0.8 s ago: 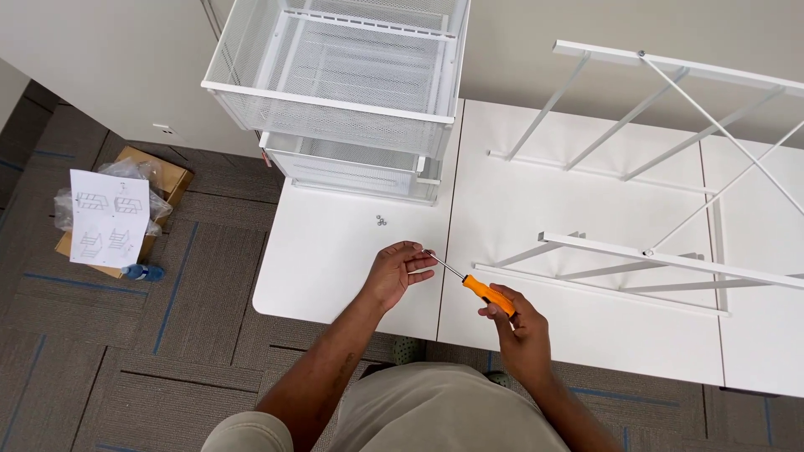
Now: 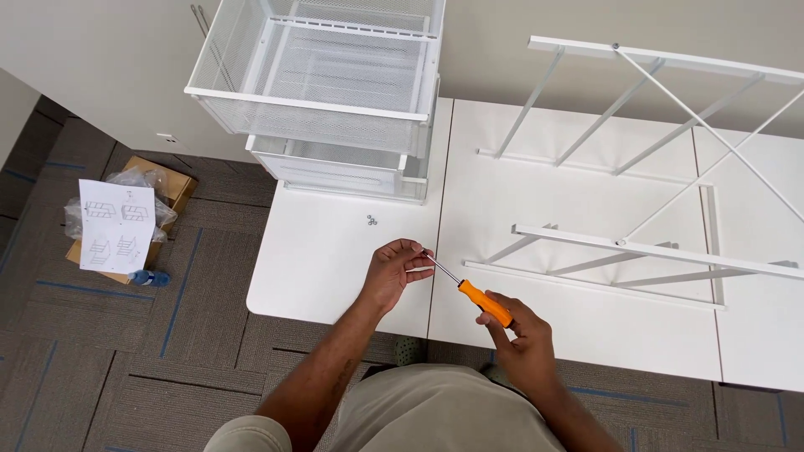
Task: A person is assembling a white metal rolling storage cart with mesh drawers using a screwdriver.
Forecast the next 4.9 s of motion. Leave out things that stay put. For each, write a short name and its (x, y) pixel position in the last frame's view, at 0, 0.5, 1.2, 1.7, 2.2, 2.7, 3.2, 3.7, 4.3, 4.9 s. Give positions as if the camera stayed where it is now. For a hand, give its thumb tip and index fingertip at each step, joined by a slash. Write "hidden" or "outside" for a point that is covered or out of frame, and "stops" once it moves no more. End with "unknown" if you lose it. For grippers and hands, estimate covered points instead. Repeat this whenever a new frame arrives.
orange-handled screwdriver: (474, 293) (641, 340) (725, 187) (687, 200) (668, 187) (662, 200) (680, 210) (666, 208) (682, 208) (688, 215)
small metal screw: (425, 252) (530, 306) (621, 231) (605, 229) (647, 256) hidden hidden hidden (638, 264) (645, 265)
left hand: (419, 249)/(419, 251) (522, 303)/(524, 307) (614, 236)/(635, 217) (594, 234)/(606, 219) (629, 216)/(648, 186) (642, 202)/(669, 179) (658, 222)/(685, 153) (654, 221)/(660, 153) (673, 219)/(696, 136) (675, 218)/(702, 155)
right hand: (487, 316)/(487, 294) (673, 363)/(743, 356) (715, 184)/(761, 115) (685, 199)/(707, 144) (662, 192)/(710, 153) (689, 181)/(670, 166) (699, 198)/(698, 175) (687, 185)/(695, 171) (684, 177)/(719, 155) (712, 206)/(716, 188)

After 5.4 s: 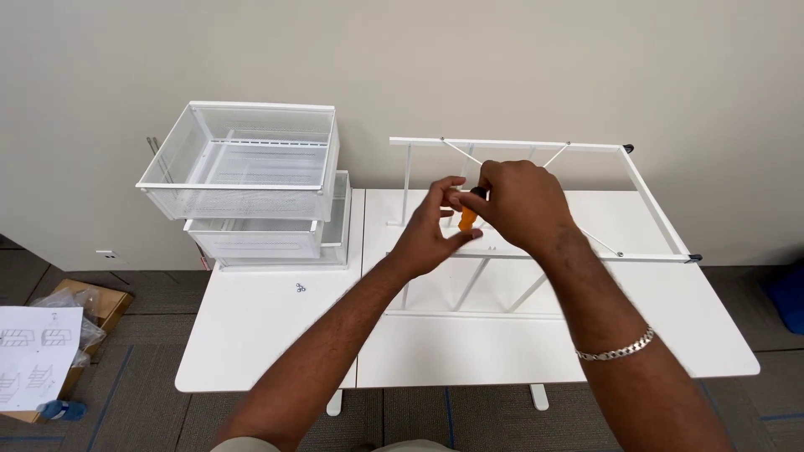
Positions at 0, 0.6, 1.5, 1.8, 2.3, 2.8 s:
orange-handled screwdriver: (469, 216) (467, 214) (463, 217) (462, 215) (466, 207) (326, 226)
left hand: (480, 234)/(463, 181) (468, 225)/(460, 190) (462, 229)/(464, 194) (458, 229)/(463, 191) (457, 227)/(457, 192) (340, 240)/(320, 223)
right hand: (463, 203)/(487, 201) (461, 200)/(486, 196) (458, 206)/(472, 190) (466, 205)/(467, 193) (457, 201)/(470, 194) (447, 265)/(455, 247)

